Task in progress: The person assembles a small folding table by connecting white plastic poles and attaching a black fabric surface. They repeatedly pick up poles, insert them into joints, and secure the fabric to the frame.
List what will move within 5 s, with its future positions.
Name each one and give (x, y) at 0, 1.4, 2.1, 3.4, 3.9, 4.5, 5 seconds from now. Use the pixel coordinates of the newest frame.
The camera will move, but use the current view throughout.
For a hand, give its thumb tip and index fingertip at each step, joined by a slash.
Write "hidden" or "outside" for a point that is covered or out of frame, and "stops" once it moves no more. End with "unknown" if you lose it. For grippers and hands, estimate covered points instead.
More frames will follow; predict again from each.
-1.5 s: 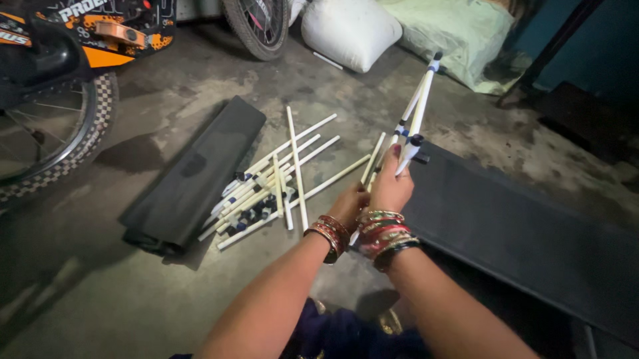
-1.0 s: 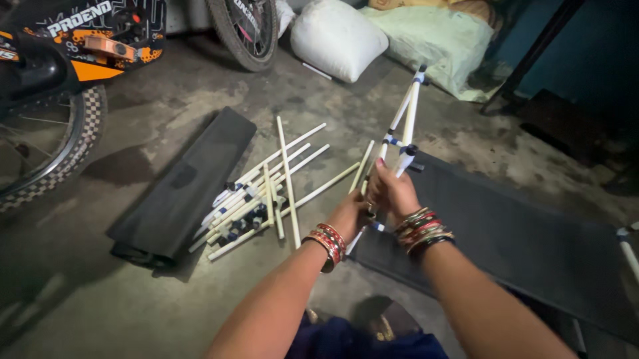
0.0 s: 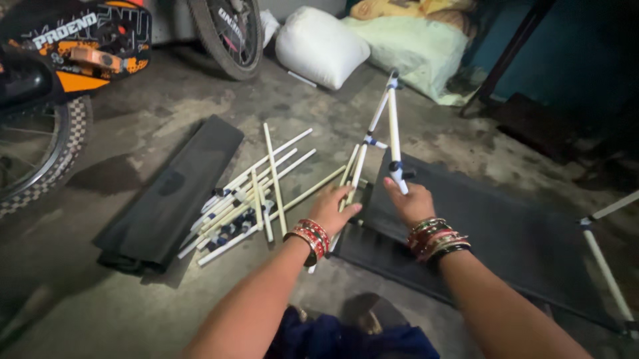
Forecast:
short white pole with black ring: (400, 183) (417, 132) (353, 171) (448, 191) (478, 162) (378, 149) (373, 192)
white crossbar pole: (393, 125) (399, 134) (401, 131) (395, 140) (406, 136) (401, 134) (408, 133)
blue and black corner connector: (396, 171) (402, 181) (406, 175) (395, 186) (416, 184) (415, 182) (424, 177)
left hand: (356, 208)/(350, 190) (403, 193)/(389, 177) (366, 191)/(339, 179) (384, 179)/(391, 184) (394, 188)/(386, 164) (404, 176)/(401, 175) (389, 187)/(384, 199)
right hand: (387, 182)/(396, 198) (414, 169)/(406, 172) (409, 168)/(411, 164) (495, 175)/(522, 180) (424, 185)/(422, 175) (436, 172)/(420, 175) (433, 177)/(426, 180)

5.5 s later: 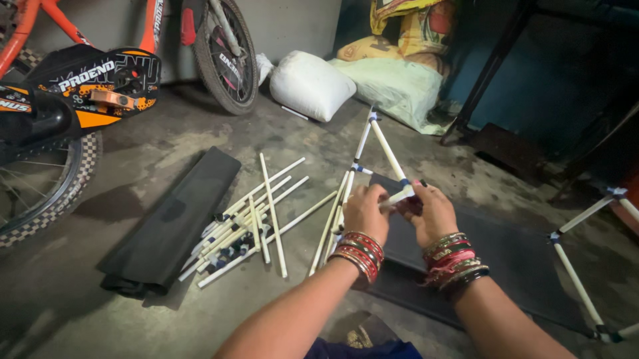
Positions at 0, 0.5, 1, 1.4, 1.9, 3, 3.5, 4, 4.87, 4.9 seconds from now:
short white pole with black ring: (393, 199) (416, 212) (467, 196) (453, 183) (438, 170) (448, 229) (442, 222) (414, 210) (425, 165) (422, 165)
white crossbar pole: (387, 152) (397, 158) (390, 157) (377, 157) (394, 159) (402, 155) (383, 152) (355, 149) (336, 214) (334, 217)
blue and black corner connector: (408, 188) (430, 196) (421, 192) (393, 203) (423, 205) hidden (399, 199) (389, 207) (409, 217) (407, 217)
left hand: (389, 206)/(383, 198) (403, 216)/(402, 209) (385, 204)/(388, 209) (392, 186)/(396, 191) (393, 184)/(398, 185) (396, 198)/(399, 199) (398, 181)/(400, 183) (384, 187)/(382, 181) (379, 211)/(376, 213) (379, 211)/(375, 213)
right hand: (418, 185)/(412, 186) (420, 194)/(427, 185) (421, 204)/(404, 192) (413, 195)/(443, 183) (421, 201)/(422, 196) (437, 186)/(430, 185) (395, 216)/(407, 195) (431, 194)/(428, 202) (409, 196)/(407, 200) (407, 197)/(406, 201)

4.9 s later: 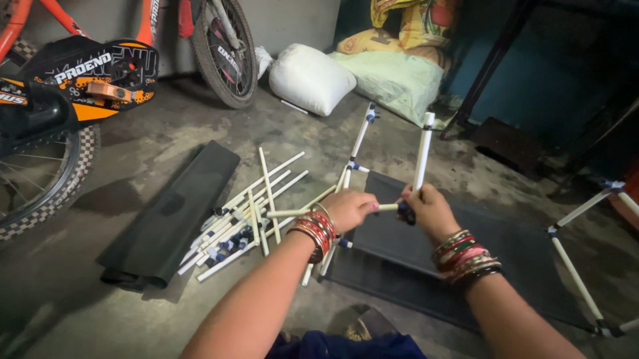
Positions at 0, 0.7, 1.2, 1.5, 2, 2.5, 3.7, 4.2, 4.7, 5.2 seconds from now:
short white pole with black ring: (422, 160) (402, 169) (349, 185) (347, 183) (353, 195) (368, 189) (375, 180) (371, 180) (237, 200) (231, 212)
white crossbar pole: (332, 210) (300, 190) (242, 214) hidden hidden hidden hidden hidden hidden hidden
blue and black corner connector: (406, 211) (394, 216) (366, 224) (367, 222) (386, 227) (409, 203) (419, 192) (415, 193) (339, 196) (287, 218)
left hand: (378, 205)/(375, 208) (294, 198)/(299, 188) (243, 218)/(248, 208) (272, 186)/(271, 172) (333, 182)/(335, 178) (340, 183)/(341, 177) (340, 169)/(336, 177) (331, 167)/(333, 171) (236, 210)/(240, 214) (219, 227)/(215, 229)
right hand: (407, 192)/(406, 195) (393, 197)/(389, 199) (354, 206)/(357, 210) (357, 197)/(354, 208) (371, 212)/(370, 220) (404, 187)/(405, 199) (416, 181)/(416, 185) (409, 182)/(411, 184) (340, 182)/(339, 182) (291, 202)/(288, 206)

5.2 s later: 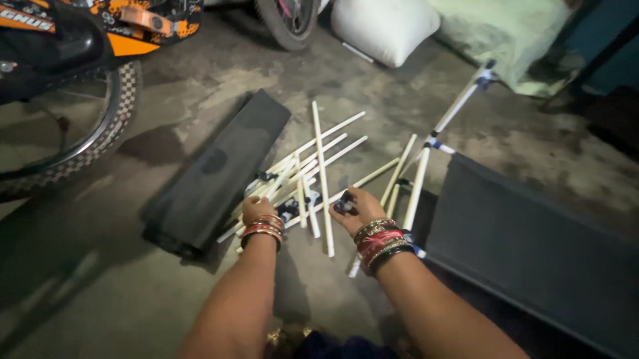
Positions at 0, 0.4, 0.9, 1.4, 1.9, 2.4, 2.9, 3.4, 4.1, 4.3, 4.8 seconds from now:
short white pole with black ring: (278, 183) (266, 192) hidden hidden hidden hidden hidden hidden hidden hidden hidden
blue and black corner connector: (344, 204) (330, 205) hidden hidden hidden hidden hidden hidden hidden hidden hidden
short white pole: (457, 105) (457, 105) (457, 105) (457, 105) (457, 105) (457, 105) (461, 86) (476, 68) (534, 174) (518, 156) (457, 125)
blue and black corner connector: (484, 76) (484, 76) (484, 76) (484, 76) (484, 76) (484, 76) (480, 55) (509, 39) (599, 181) outside (493, 160)
left hand: (263, 200)/(258, 200) (260, 202)/(252, 198) (344, 161)/(338, 156) (526, 149)/(518, 144) (459, 149)/(455, 149) (435, 118)/(439, 93) (463, 100)/(449, 94) (469, 82)/(464, 88) (518, 168)/(509, 173) (501, 150)/(493, 158) (463, 154)/(452, 146)
right hand: (352, 187)/(347, 190) (353, 181)/(346, 191) (455, 156)/(442, 158) outside (637, 196)/(616, 194) (523, 174)/(532, 169) (507, 205)/(527, 187) (510, 195)/(526, 185) (579, 192)/(587, 168) (607, 203)/(634, 183) (506, 154)/(475, 157)

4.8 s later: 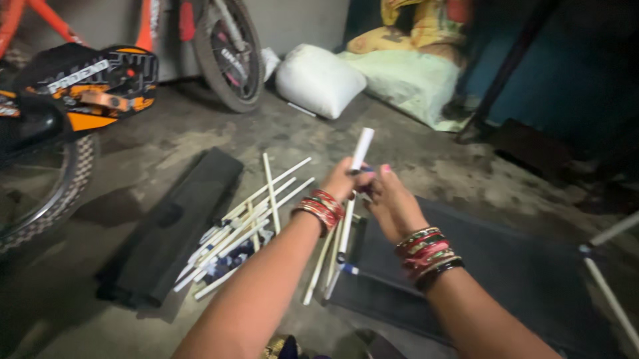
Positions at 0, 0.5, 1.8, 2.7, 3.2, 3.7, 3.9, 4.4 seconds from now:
short white pole: (360, 153) (240, 206) hidden hidden hidden hidden hidden hidden
blue and black corner connector: (367, 172) (295, 231) (321, 242) stops
pole frame with black fabric shelves: (474, 259) (474, 259) (474, 259) (447, 220) (438, 218) (440, 213) (442, 218) (444, 218)
left hand: (371, 174)/(363, 170) (251, 226)/(241, 216) (516, 261)/(506, 235) (437, 266)/(446, 249) (455, 276)/(455, 251) (451, 272)/(455, 248) (451, 276)/(455, 250) (448, 277)/(455, 251)
right hand: (384, 168)/(368, 173) (300, 210)/(300, 212) outside outside (638, 285)/(626, 298) outside/(631, 297) outside/(629, 300) outside/(624, 302)

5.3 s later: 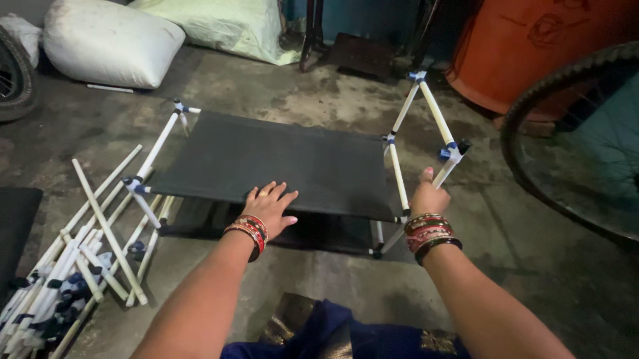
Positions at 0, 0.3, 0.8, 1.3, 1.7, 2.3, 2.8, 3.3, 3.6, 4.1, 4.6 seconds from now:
short white pole: (435, 183) (435, 181) (440, 183) (439, 183) (430, 172) (409, 170) (424, 169) (424, 119) (429, 118) (346, 166) (349, 191)
white crossbar pole: (435, 113) (434, 110) (440, 113) (436, 112) (424, 105) (411, 109) (414, 116) (415, 132) (423, 127) (421, 120) (416, 127)
blue and black corner connector: (453, 152) (450, 149) (457, 153) (451, 151) (425, 141) (394, 143) (400, 157) (419, 180) (427, 174) (417, 166) (430, 171)
left hand: (294, 221)/(296, 193) (294, 221)/(296, 192) (295, 222)/(296, 194) (293, 224)/(295, 195) (293, 222)/(296, 192) (344, 185)/(331, 155) (396, 147)/(381, 145) (386, 156)/(394, 162) (411, 166)/(403, 164) (377, 159)/(389, 169) (385, 159)/(385, 141)
right hand: (428, 167)/(418, 190) (424, 169)/(422, 191) (434, 168)/(426, 193) (429, 176)/(424, 188) (415, 172)/(421, 192) (398, 179)/(413, 191) (417, 178)/(438, 164) (432, 168)/(427, 163) (413, 166)/(404, 158) (418, 157)/(403, 153) (416, 151)/(397, 150)

